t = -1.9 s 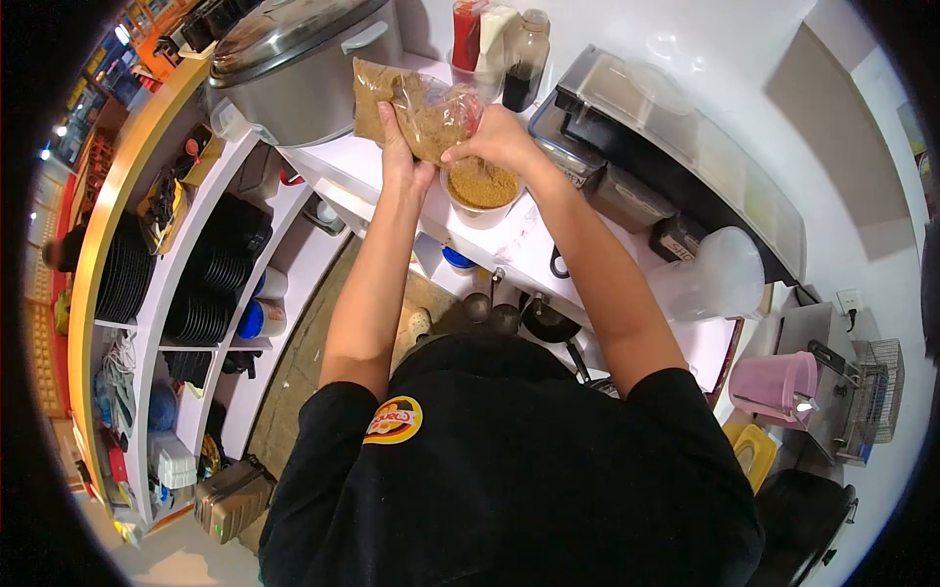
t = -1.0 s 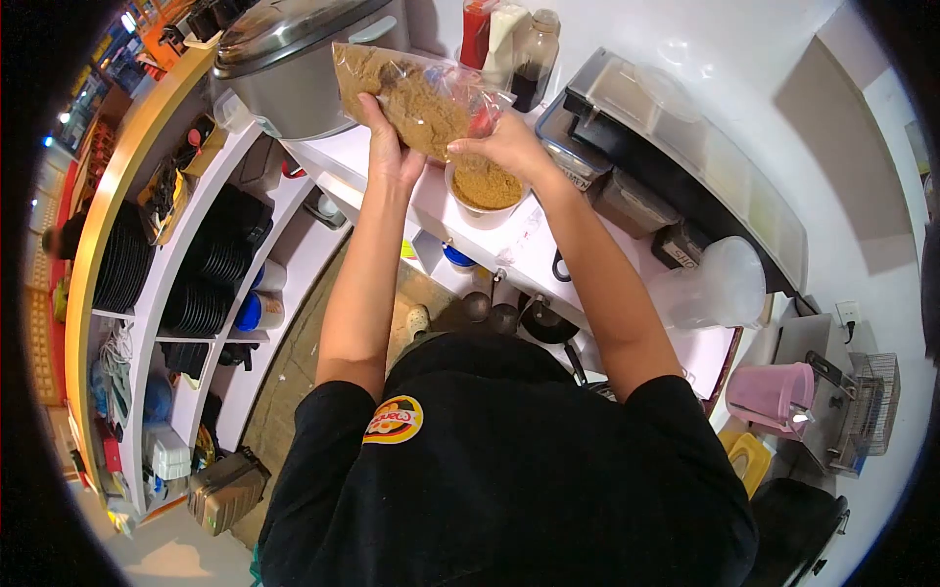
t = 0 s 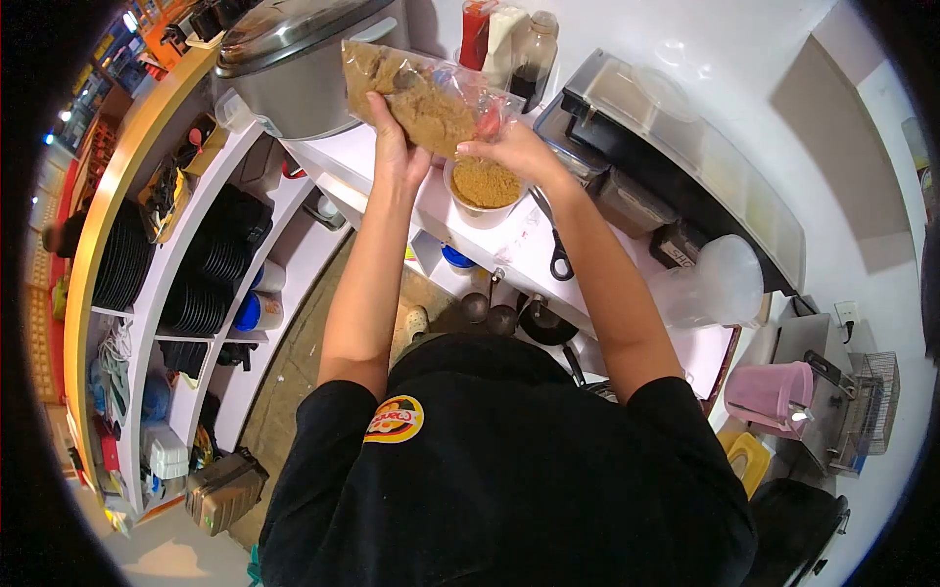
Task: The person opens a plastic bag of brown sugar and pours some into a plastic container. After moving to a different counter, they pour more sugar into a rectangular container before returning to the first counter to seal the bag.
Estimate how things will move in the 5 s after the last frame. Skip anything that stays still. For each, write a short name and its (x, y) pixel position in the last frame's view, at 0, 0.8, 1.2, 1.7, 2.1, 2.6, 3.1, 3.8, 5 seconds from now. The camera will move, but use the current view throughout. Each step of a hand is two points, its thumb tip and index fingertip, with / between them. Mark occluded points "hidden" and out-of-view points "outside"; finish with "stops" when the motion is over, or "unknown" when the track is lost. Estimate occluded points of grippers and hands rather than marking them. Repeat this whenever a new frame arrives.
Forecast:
clear plastic bag of brown sugar: (427, 98) (418, 103) (413, 110) (415, 110) (417, 94) (407, 123) (403, 137) (382, 174) (361, 266)
left hand: (363, 96)/(409, 77) (352, 99)/(400, 80) (354, 111)/(397, 86) (401, 111)/(409, 97) (403, 92)/(409, 81) (382, 112)/(405, 102) (369, 141)/(398, 124) (359, 182)/(389, 162) (336, 262)/(365, 249)
right hand: (457, 151)/(461, 134) (455, 162)/(458, 140) (440, 160)/(451, 134) (448, 166)/(455, 139) (447, 160)/(456, 136) (478, 130)/(471, 137) (507, 102)/(500, 109) (716, 459)/outside (462, 191)/(492, 135)

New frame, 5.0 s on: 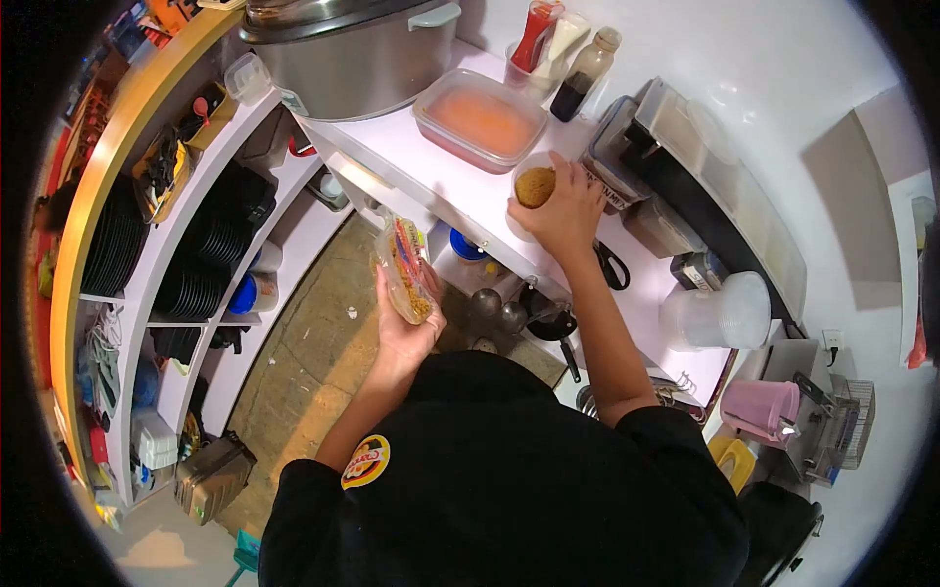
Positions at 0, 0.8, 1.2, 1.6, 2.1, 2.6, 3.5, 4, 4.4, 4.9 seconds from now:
clear plastic bag of brown sugar: (407, 271) (312, 309) (272, 380) (310, 447) outside outside outside outside outside outside
round clear plastic tub of brown sugar: (539, 192) outside stops
left hand: (378, 265)/(412, 254) (298, 304)/(320, 287) (264, 382)/(270, 357) (309, 453)/(303, 423) outside/(382, 553) outside outside outside outside outside
right hand: (520, 204)/(557, 152) (289, 287)/(330, 285) (240, 395)/(262, 359) (281, 468)/(287, 448) outside outside outside outside outside outside

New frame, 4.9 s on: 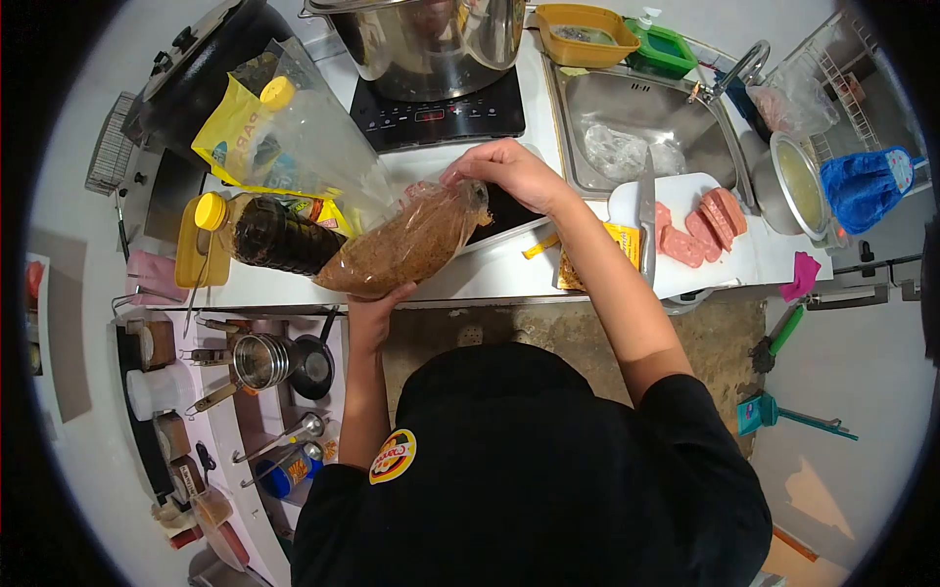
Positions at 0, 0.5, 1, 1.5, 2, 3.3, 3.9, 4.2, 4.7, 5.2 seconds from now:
clear plastic bag of brown sugar: (407, 239) (417, 238) (437, 234) (436, 236) (433, 238) (446, 248) stops
left hand: (411, 286)/(390, 255) (357, 303)/(328, 267) (465, 244)/(435, 186) (454, 231)/(438, 211) (455, 222)/(450, 217) (481, 218)/(479, 204) (479, 228)/(477, 191) (477, 221)/(476, 190) (484, 216)/(483, 199) (488, 215)/(478, 190)
right hand: (464, 169)/(448, 180) (460, 162)/(449, 176) (462, 179)/(452, 180) (509, 216)/(502, 204) (438, 281)/(429, 272) (462, 244)/(441, 234) (454, 254)/(439, 246) (456, 247)/(440, 237) (462, 247)/(441, 240) (466, 244)/(443, 237)

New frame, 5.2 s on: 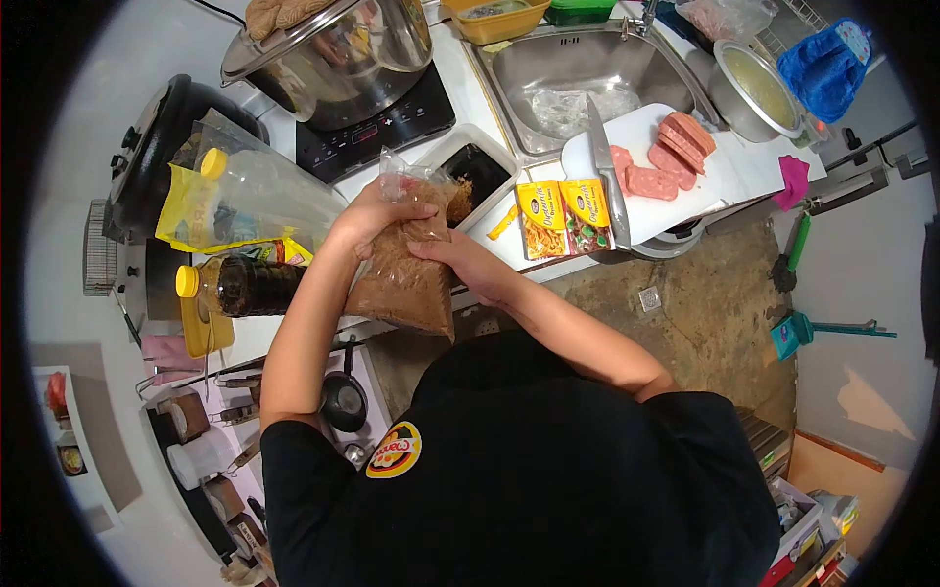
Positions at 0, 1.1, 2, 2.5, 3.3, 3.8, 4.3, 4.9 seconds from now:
clear plastic bag of brown sugar: (405, 257) (409, 261) (413, 256) (416, 255) (409, 262) (422, 267) (421, 265) (432, 248)
left hand: (431, 210)/(421, 189) (408, 182)/(418, 188) (424, 201)/(419, 186) (409, 196)/(405, 176) (407, 200)/(394, 174) (415, 209)/(398, 182) (418, 210)/(395, 179) (368, 201)/(380, 182)
right hand: (413, 244)/(394, 244) (418, 244)/(397, 242) (426, 234)/(405, 237) (429, 241)/(410, 241) (431, 237)/(398, 246) (448, 224)/(417, 233) (442, 224)/(411, 233) (438, 220)/(429, 232)

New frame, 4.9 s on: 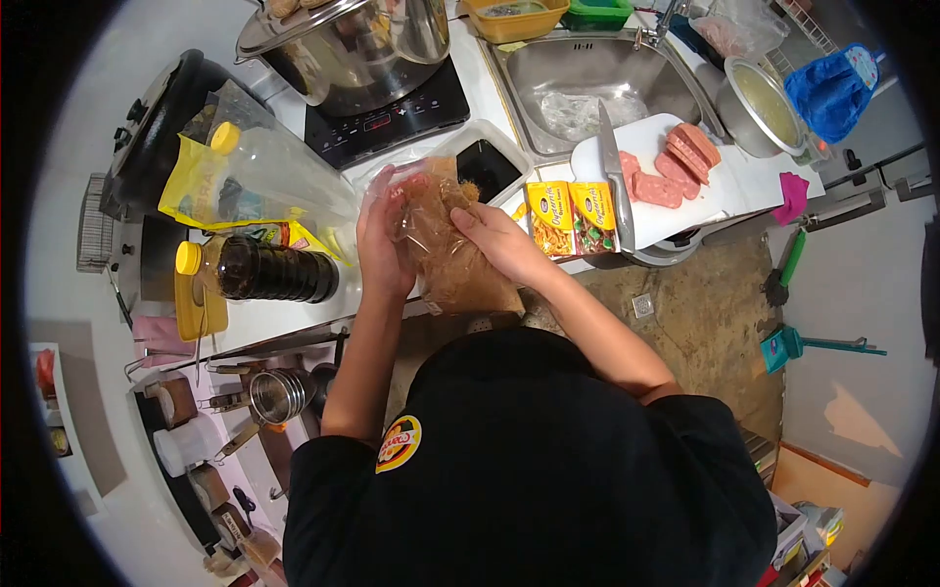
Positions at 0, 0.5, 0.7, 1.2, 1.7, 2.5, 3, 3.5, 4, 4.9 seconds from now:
clear plastic bag of brown sugar: (444, 239) (407, 277) (374, 335) (304, 512) outside outside outside outside stops
left hand: (383, 188)/(394, 170) (340, 263)/(348, 249) (311, 353)/(320, 333) (288, 525)/(284, 515) outside outside outside outside stops
right hand: (453, 211)/(441, 223) (443, 269)/(446, 249) (414, 321)/(397, 305) (314, 497)/(288, 485) (305, 585)/(301, 586) outside (264, 567)/(244, 571) (264, 570)/(244, 574) (272, 566)/(247, 567) (271, 566)/(247, 570)

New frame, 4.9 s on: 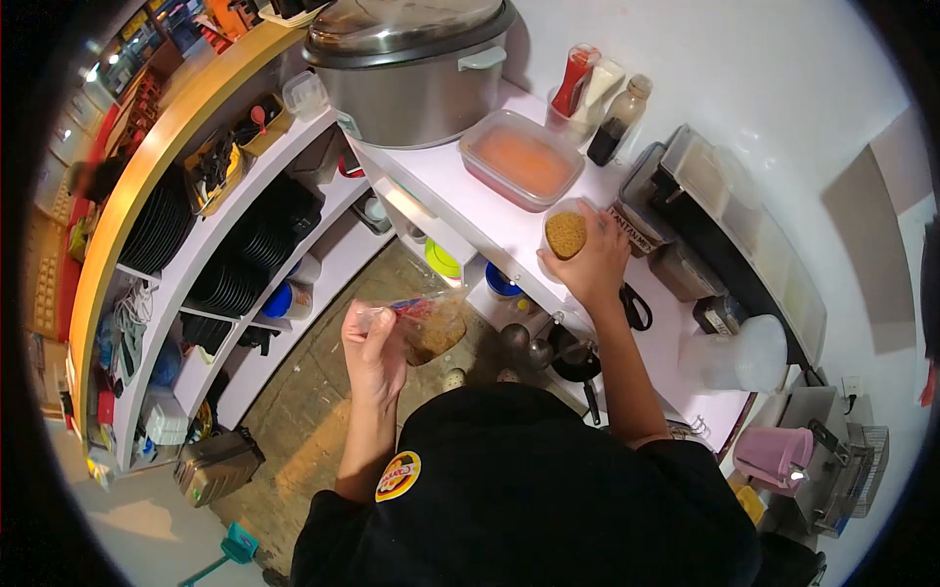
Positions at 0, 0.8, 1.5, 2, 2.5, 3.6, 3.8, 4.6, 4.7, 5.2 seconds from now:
clear plastic bag of brown sugar: (423, 326) (460, 314) (391, 302) (470, 212) (499, 194) (523, 201) (522, 199) (521, 199) (521, 197) (533, 197)
left hand: (382, 313)/(377, 325) (461, 293)/(454, 291) (403, 331)/(422, 310) (438, 244)/(449, 218) (473, 208)/(463, 186) (491, 205)/(500, 200) (483, 203)/(492, 199) (488, 202)/(493, 194) (492, 200)/(494, 187) (520, 201)/(505, 175)
right hand: (548, 256)/(585, 202) (472, 318)/(465, 262) (397, 271)/(419, 264) (542, 160)/(561, 176) (595, 220)/(591, 215) (610, 203)/(610, 213) (614, 191)/(616, 205) (613, 207)/(614, 224) (613, 209)/(612, 221) (608, 232)/(610, 231)

